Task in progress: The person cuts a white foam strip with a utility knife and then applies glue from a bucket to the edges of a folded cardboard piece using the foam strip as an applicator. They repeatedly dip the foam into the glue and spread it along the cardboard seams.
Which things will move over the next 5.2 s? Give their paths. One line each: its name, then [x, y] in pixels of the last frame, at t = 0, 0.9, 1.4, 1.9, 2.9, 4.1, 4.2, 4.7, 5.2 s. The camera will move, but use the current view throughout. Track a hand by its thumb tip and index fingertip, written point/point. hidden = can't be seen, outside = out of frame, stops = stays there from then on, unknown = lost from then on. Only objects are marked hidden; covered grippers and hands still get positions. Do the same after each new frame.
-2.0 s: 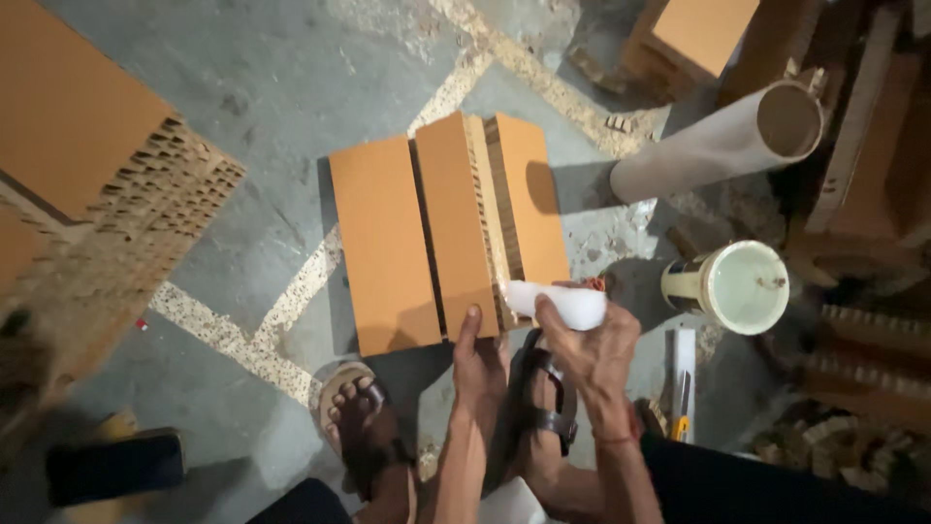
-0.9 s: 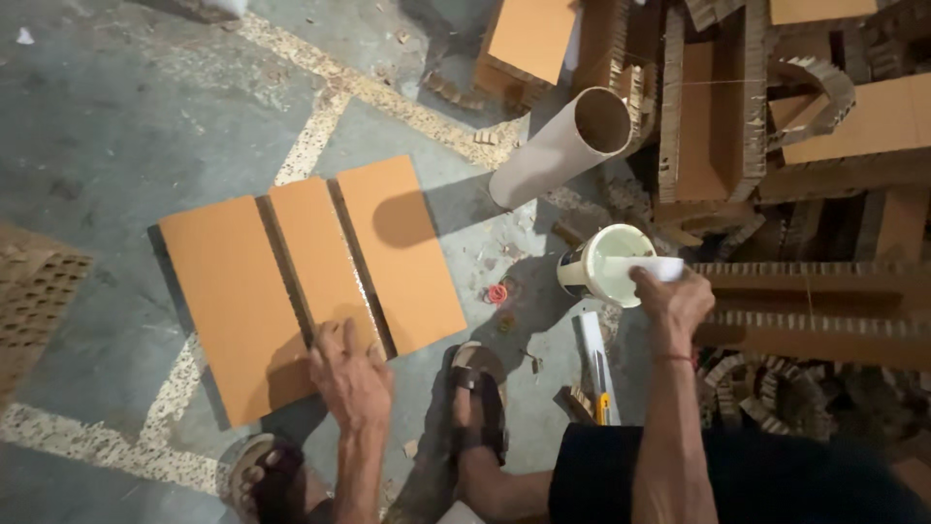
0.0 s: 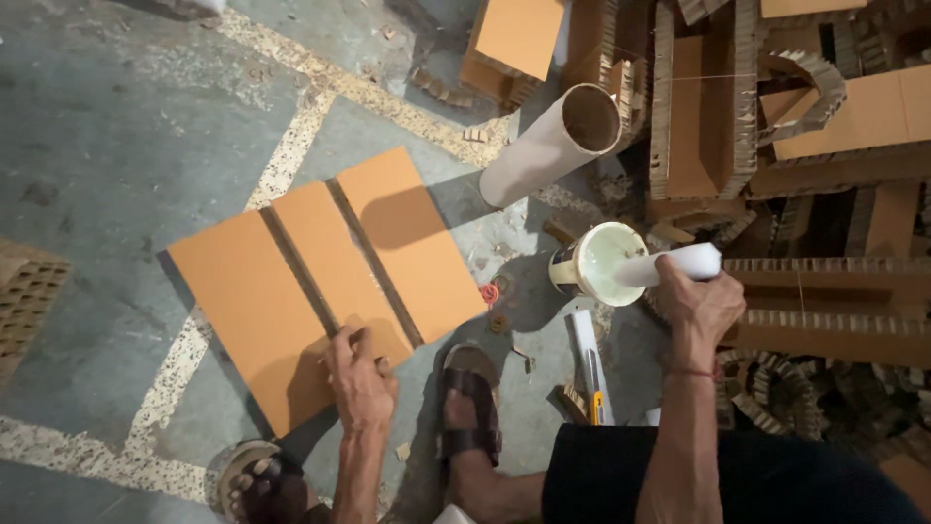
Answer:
grooved brown honeycomb cardboard panel: [329, 281] [335, 277] [334, 277] [333, 276] [335, 271] [332, 267] [332, 267] [331, 263] [338, 263]
white foam strip: [669, 266] [466, 333] [442, 343] [435, 335] [401, 270] [357, 139] [360, 136] [363, 148] [412, 247]
left hand: [382, 364]/[369, 334] [373, 368]/[367, 329] [377, 365]/[367, 324] [376, 362]/[366, 325] [376, 348]/[365, 318] [379, 355]/[364, 314] [378, 357]/[365, 314] [376, 347]/[362, 313] [376, 334]/[366, 307]
right hand: [666, 259]/[695, 267] [471, 333]/[471, 329] [428, 347]/[448, 332] [417, 338]/[437, 325] [385, 270]/[400, 257] [340, 147]/[361, 143] [344, 146]/[367, 143] [361, 167]/[378, 160] [404, 263]/[420, 259]

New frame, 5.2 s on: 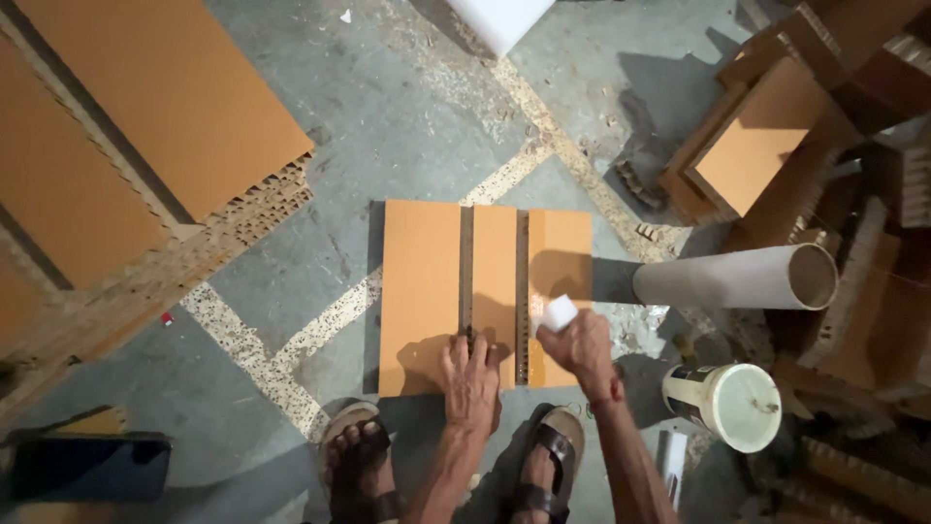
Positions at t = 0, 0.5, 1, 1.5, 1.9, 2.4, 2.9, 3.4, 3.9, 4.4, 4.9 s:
white foam strip: [557, 314] [570, 315] [555, 230] [562, 355] [558, 388] [574, 370] [509, 399] [494, 407] [490, 396] [483, 332] [481, 224]
left hand: [488, 374]/[489, 345] [487, 384]/[489, 351] [489, 376]/[490, 356] [491, 385]/[492, 353] [489, 382]/[490, 359] [463, 377]/[444, 311] [426, 370]/[414, 312] [427, 376]/[409, 313] [429, 378]/[410, 313] [433, 377]/[411, 311] [433, 363]/[416, 309]
right hand: [545, 325]/[558, 328] [559, 328]/[570, 331] [540, 237]/[554, 241] [545, 357]/[561, 363] [546, 398]/[559, 396] [560, 376]/[564, 373] [487, 398]/[499, 388] [472, 410]/[489, 401] [469, 391]/[490, 386] [462, 326]/[484, 320] [459, 226]/[474, 226]

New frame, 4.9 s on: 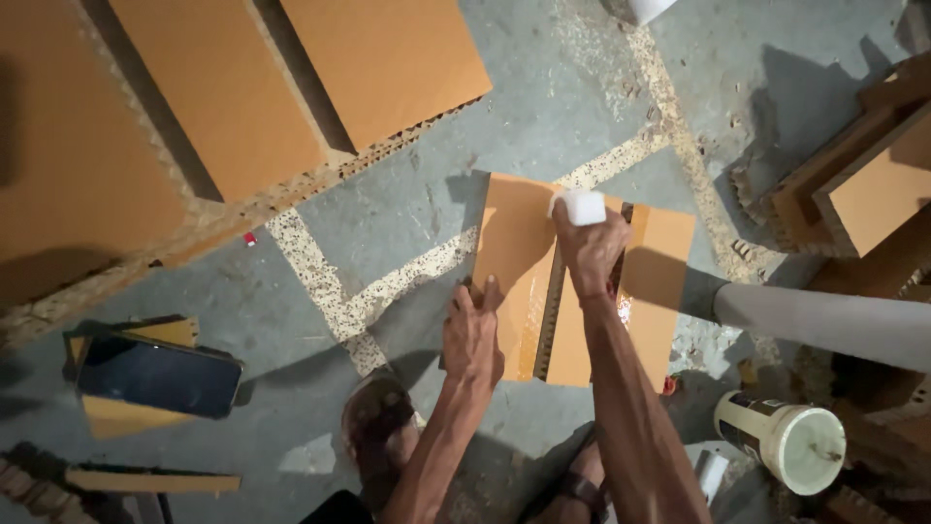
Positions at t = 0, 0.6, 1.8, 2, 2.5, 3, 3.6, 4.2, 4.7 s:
grooved brown honeycomb cardboard panel: [580, 284] [579, 283] [558, 300] [557, 301] [557, 298] [555, 298] [567, 300] [563, 292] [565, 289]
white foam strip: [580, 207] [588, 171] outside outside [791, 493] [851, 514] [607, 397] [537, 380] [543, 323]
left hand: [487, 333]/[486, 275] [483, 341]/[484, 275] [475, 348]/[473, 279] [475, 352]/[475, 280] [474, 354]/[473, 279] [474, 352]/[472, 280] [477, 345]/[477, 281] stops
right hand: [558, 202]/[572, 207] [567, 182]/[583, 189] [808, 497]/[829, 505] [844, 511]/outside [766, 485]/[788, 517] [824, 499]/[816, 522] [598, 403]/[599, 398] [518, 371]/[537, 365] [525, 315]/[545, 311]

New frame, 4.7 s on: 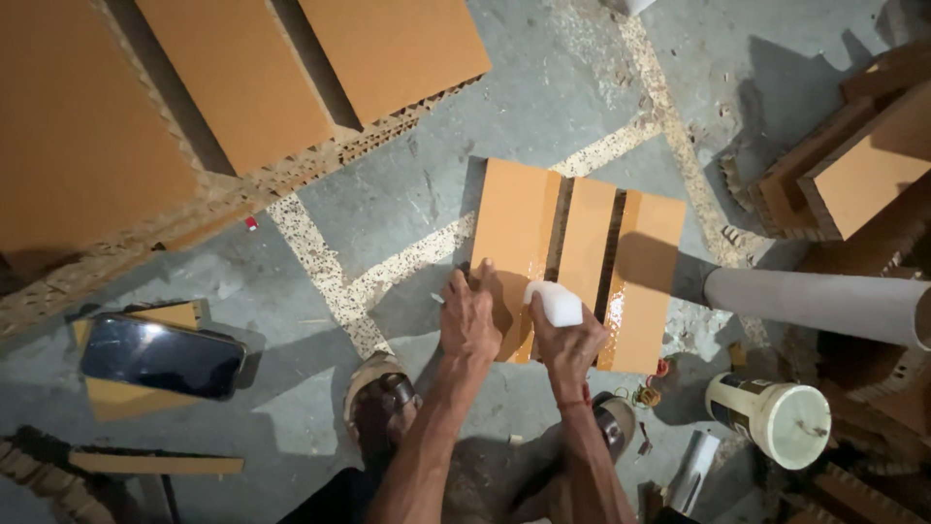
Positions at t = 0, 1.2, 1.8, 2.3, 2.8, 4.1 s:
white foam strip: [554, 301] [593, 140] [570, 232] [587, 184] [547, 315] [671, 286]
right hand: [537, 294]/[555, 290] [569, 148]/[584, 152] [545, 242]/[564, 241] [563, 200]/[575, 192] [527, 317]/[546, 328] [649, 284]/[653, 284]

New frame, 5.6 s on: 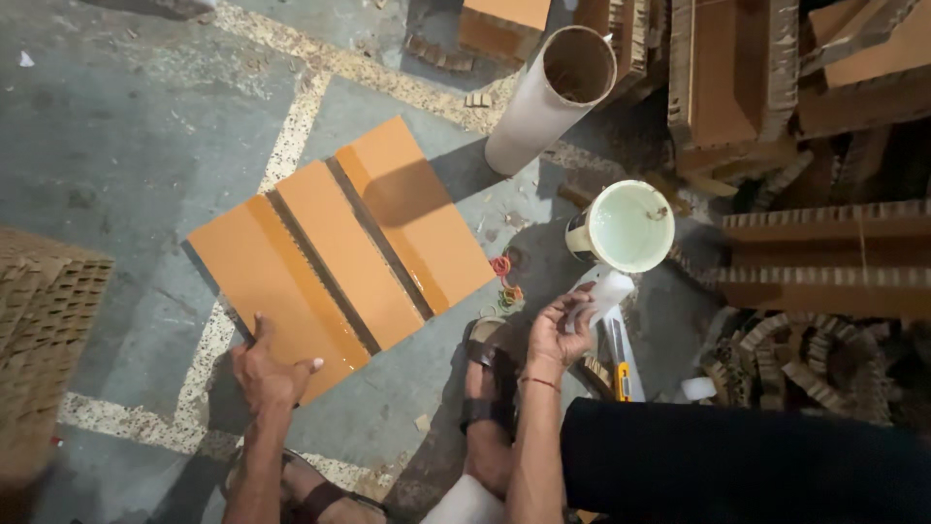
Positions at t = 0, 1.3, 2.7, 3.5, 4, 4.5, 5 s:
grooved brown honeycomb cardboard panel: [343, 256] [340, 257] [339, 260] [321, 267] [321, 268] [329, 287] [326, 282]
white foam strip: [601, 298] [677, 318] [567, 295] stops
left hand: [321, 363]/[260, 314] [319, 368]/[260, 320] [315, 361]/[254, 315] [313, 358]/[255, 313] [313, 346]/[236, 317] [305, 338]/[268, 325] [330, 329]/[260, 304]
right hand: [597, 306]/[593, 282] [652, 315]/[660, 312] [446, 229]/[464, 208] [382, 255]/[389, 214] [375, 255]/[376, 221] [374, 289]/[381, 252] [362, 294]/[367, 258]

